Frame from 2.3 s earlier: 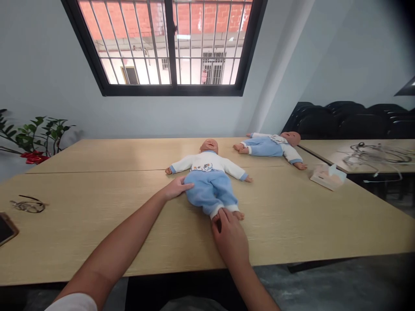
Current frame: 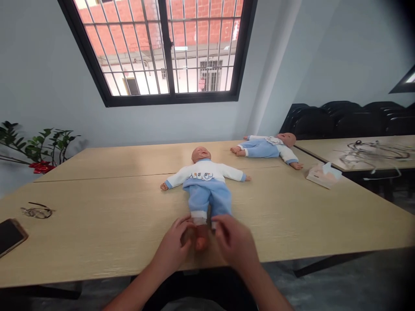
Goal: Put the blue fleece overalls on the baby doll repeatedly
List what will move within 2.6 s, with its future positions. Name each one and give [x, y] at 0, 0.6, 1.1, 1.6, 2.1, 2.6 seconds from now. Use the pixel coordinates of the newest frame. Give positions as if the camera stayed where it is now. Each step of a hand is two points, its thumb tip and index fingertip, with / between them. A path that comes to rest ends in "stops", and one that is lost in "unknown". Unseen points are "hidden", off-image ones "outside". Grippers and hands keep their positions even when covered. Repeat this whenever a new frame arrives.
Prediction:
blue fleece overalls: [208, 196] [206, 199] [197, 200] [193, 203] [195, 197] [195, 202]
left hand: [188, 235]/[196, 228] [222, 248]/[222, 244] [210, 246]/[197, 216] [170, 222]/[167, 205] [152, 221]/[153, 215] [203, 278]/[197, 248]
right hand: [217, 223]/[212, 220] [225, 192]/[221, 196] [212, 206]/[206, 201] [212, 213]/[210, 209] [224, 191]/[224, 191] [205, 234]/[199, 230]

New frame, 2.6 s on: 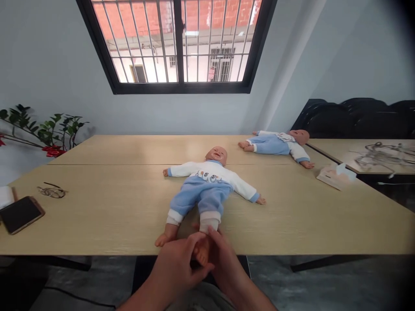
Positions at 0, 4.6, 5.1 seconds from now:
baby doll in white top: [206, 182] [231, 185] [226, 183]
left hand: [207, 266]/[202, 238] [247, 221]/[256, 222] [226, 203]/[237, 198]

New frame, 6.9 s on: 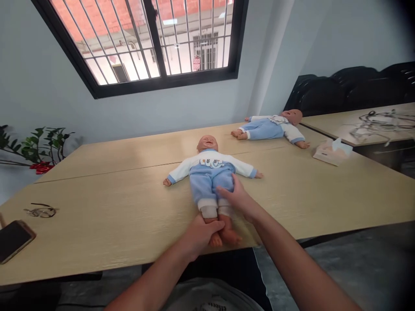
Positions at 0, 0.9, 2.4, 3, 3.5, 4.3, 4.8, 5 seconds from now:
baby doll in white top: [211, 171] [209, 169] [208, 174] [206, 172] [208, 172] [203, 170] stops
blue fleece overalls: [209, 192] [214, 184] [212, 186] [211, 185] [216, 189] [209, 186] [201, 183] [200, 183]
left hand: [226, 220]/[223, 217] [190, 194]/[190, 197] [192, 172]/[191, 168] [193, 172]/[190, 171] [193, 172]/[192, 170] [185, 170]/[186, 168] [183, 169]/[183, 170] [181, 170]/[180, 169]

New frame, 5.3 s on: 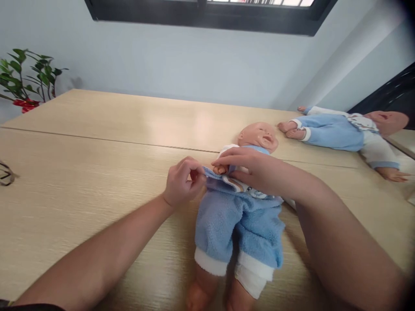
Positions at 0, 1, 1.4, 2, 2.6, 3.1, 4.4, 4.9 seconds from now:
baby doll in white top: [245, 193] [242, 189] [242, 186] [247, 182] [241, 179] [244, 187] stops
blue fleece overalls: [240, 220] [237, 217] [236, 215] [233, 223] [229, 233] [235, 219] [229, 215] [230, 213]
left hand: [201, 173]/[201, 174] [219, 180]/[213, 161] [221, 182]/[221, 166] [182, 147]/[183, 147] [181, 144]/[183, 146] [181, 145]/[182, 147] [181, 155]/[180, 154] unknown
right hand: [231, 171]/[211, 169] [216, 152]/[222, 163] [206, 149]/[218, 153] unknown

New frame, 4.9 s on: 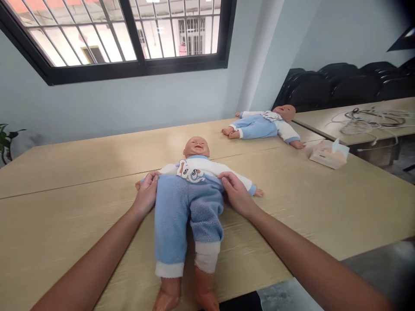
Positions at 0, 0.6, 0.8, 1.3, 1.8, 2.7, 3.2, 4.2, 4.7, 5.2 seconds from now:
right hand: [222, 178]/[219, 179] [222, 181]/[222, 177] [223, 183]/[222, 178] [221, 185]/[221, 183] [226, 186]/[228, 177] [245, 192]/[247, 186] [253, 178]/[259, 166] [249, 180]/[265, 161] [248, 179]/[263, 161] [252, 172]/[261, 162]

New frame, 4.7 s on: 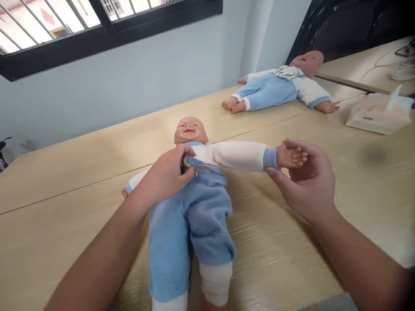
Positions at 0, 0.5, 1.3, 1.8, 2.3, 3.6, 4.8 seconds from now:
left hand: [192, 168]/[194, 156] [190, 162]/[195, 152] [192, 156]/[195, 149] [203, 162]/[204, 159] [211, 163]/[210, 157] [197, 153]/[202, 151] [201, 163]/[208, 157]
right hand: [263, 170]/[286, 140] [266, 155]/[279, 140] [243, 165]/[243, 153] [212, 161]/[214, 168] [219, 156]/[218, 163] [211, 163]/[204, 170] [215, 169]/[218, 170]

